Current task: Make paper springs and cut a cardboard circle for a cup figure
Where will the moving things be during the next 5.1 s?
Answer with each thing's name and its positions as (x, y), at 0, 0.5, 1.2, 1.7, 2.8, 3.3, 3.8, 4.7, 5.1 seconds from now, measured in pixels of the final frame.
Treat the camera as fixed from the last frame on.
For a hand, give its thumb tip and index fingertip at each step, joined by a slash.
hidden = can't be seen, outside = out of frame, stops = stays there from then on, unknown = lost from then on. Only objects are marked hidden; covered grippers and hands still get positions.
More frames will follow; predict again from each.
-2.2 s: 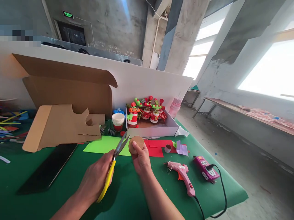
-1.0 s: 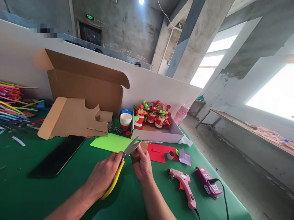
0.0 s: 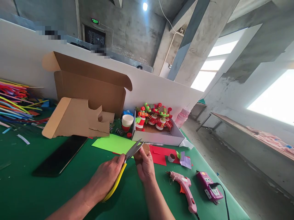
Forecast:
yellow-handled scissors: (124, 163) (124, 163) (124, 164) (118, 157) (121, 163) stops
brown cardboard circle: (142, 152) (143, 152) (143, 151) (141, 153) (138, 155) stops
left hand: (116, 165)/(125, 162) (116, 167)/(125, 164) (117, 171)/(125, 168) (115, 158)/(122, 150) (113, 163)/(122, 161) (111, 164)/(122, 163) (113, 166)/(121, 165) stops
right hand: (141, 147)/(141, 147) (141, 147)/(141, 147) (141, 147)/(142, 146) (141, 145)/(140, 144) (137, 149)/(135, 149) (137, 150)/(135, 149) stops

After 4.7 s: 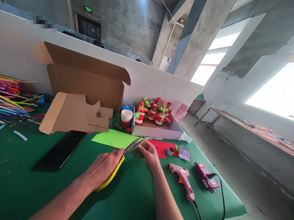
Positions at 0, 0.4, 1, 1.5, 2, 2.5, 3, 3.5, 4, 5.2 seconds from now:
yellow-handled scissors: (122, 158) (122, 159) (122, 161) (122, 160) (122, 161) (119, 155) (118, 153) (119, 154) (119, 155) (121, 158)
brown cardboard circle: (139, 150) (139, 150) (141, 151) (140, 151) (141, 151) (143, 148) (144, 139) (142, 141) (144, 146) (139, 148)
left hand: (114, 159)/(122, 158) (113, 160)/(122, 160) (113, 163)/(121, 164) (114, 162)/(122, 161) (113, 165)/(121, 164) (114, 160)/(121, 155) (113, 157)/(121, 149) (113, 156)/(121, 147) (114, 156)/(122, 148) (114, 157)/(122, 156)
right hand: (137, 144)/(137, 145) (137, 144)/(136, 145) (138, 147)/(137, 146) (137, 146)/(136, 145) (137, 148)/(136, 146) (142, 143)/(142, 143) (147, 140)/(151, 141) (145, 141)/(149, 142) (145, 140)/(145, 140) (140, 143)/(143, 145)

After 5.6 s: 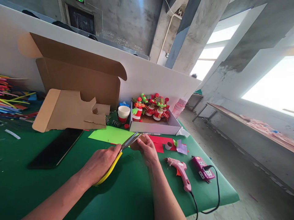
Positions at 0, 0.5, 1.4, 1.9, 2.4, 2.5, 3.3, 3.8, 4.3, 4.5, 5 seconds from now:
left hand: (111, 155)/(119, 151) (113, 155)/(120, 152) (111, 153)/(119, 151) (112, 154)/(119, 154) (111, 155)/(118, 154) (110, 155)/(118, 153) (113, 156)/(119, 155) (111, 155)/(119, 153) (111, 156)/(119, 156) (111, 157)/(118, 158) (110, 159)/(118, 160)
right hand: (138, 138)/(141, 139) (138, 139)/(140, 140) (135, 140)/(136, 140) (135, 140)/(136, 139) (136, 140)/(136, 140) (135, 140)/(135, 141) (134, 141)/(134, 142) (133, 142)/(133, 143) (133, 144)/(134, 145) (134, 145)/(134, 145) (134, 146)/(134, 146)

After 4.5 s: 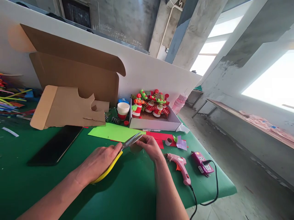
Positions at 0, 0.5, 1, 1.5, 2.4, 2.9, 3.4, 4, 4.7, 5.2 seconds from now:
yellow-handled scissors: (119, 152) (120, 153) (115, 146) (115, 145) (119, 149) stops
brown cardboard circle: (136, 145) (137, 145) (141, 137) (139, 134) (138, 139) (136, 140) (136, 140) stops
left hand: (111, 154)/(119, 154) (111, 155)/(118, 156) (114, 148)/(119, 142) (110, 148)/(117, 140) (113, 149)/(121, 142) (112, 150)/(121, 144) (114, 150)/(120, 148) stops
right hand: (134, 141)/(134, 142) (134, 142)/(134, 142) (142, 132)/(144, 132) (141, 133)/(146, 133) (137, 134)/(138, 134) (135, 136)/(136, 136) stops

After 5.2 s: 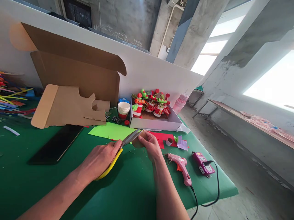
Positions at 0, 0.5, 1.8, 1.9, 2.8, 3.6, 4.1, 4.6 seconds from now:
yellow-handled scissors: (119, 150) (119, 150) (120, 152) (119, 152) (117, 140) (115, 146) (62, 160) outside
brown cardboard circle: (139, 140) (136, 142) (139, 142) (139, 142) (149, 131) (145, 130) (140, 132) (139, 132)
left hand: (113, 149)/(119, 148) (113, 149)/(120, 148) (114, 150)/(119, 151) (115, 150)/(119, 152) (111, 144)/(115, 137) (114, 150)/(116, 143) unknown
right hand: (137, 136)/(137, 136) (135, 138)/(135, 139) (136, 139)/(134, 136) (137, 139)/(135, 136) (152, 128)/(152, 129) (144, 130)/(150, 133) (139, 132)/(145, 134) (138, 133)/(143, 134)

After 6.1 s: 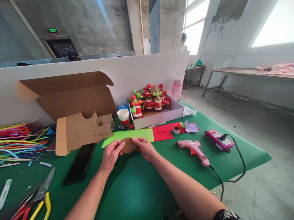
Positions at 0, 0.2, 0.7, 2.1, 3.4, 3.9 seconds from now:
brown cardboard circle: (128, 145) (125, 148) (125, 151) (129, 148) (128, 146) (126, 150)
left hand: (128, 143)/(124, 146) (124, 140)/(122, 147) (125, 140)/(122, 146) (131, 143)/(130, 148) (128, 142)/(127, 148) (128, 144)/(126, 150)
right hand: (132, 138)/(133, 143) (130, 143)/(132, 148) (128, 144)/(130, 149) (132, 136)/(131, 147) (129, 137)/(128, 147) (127, 142)/(128, 148)

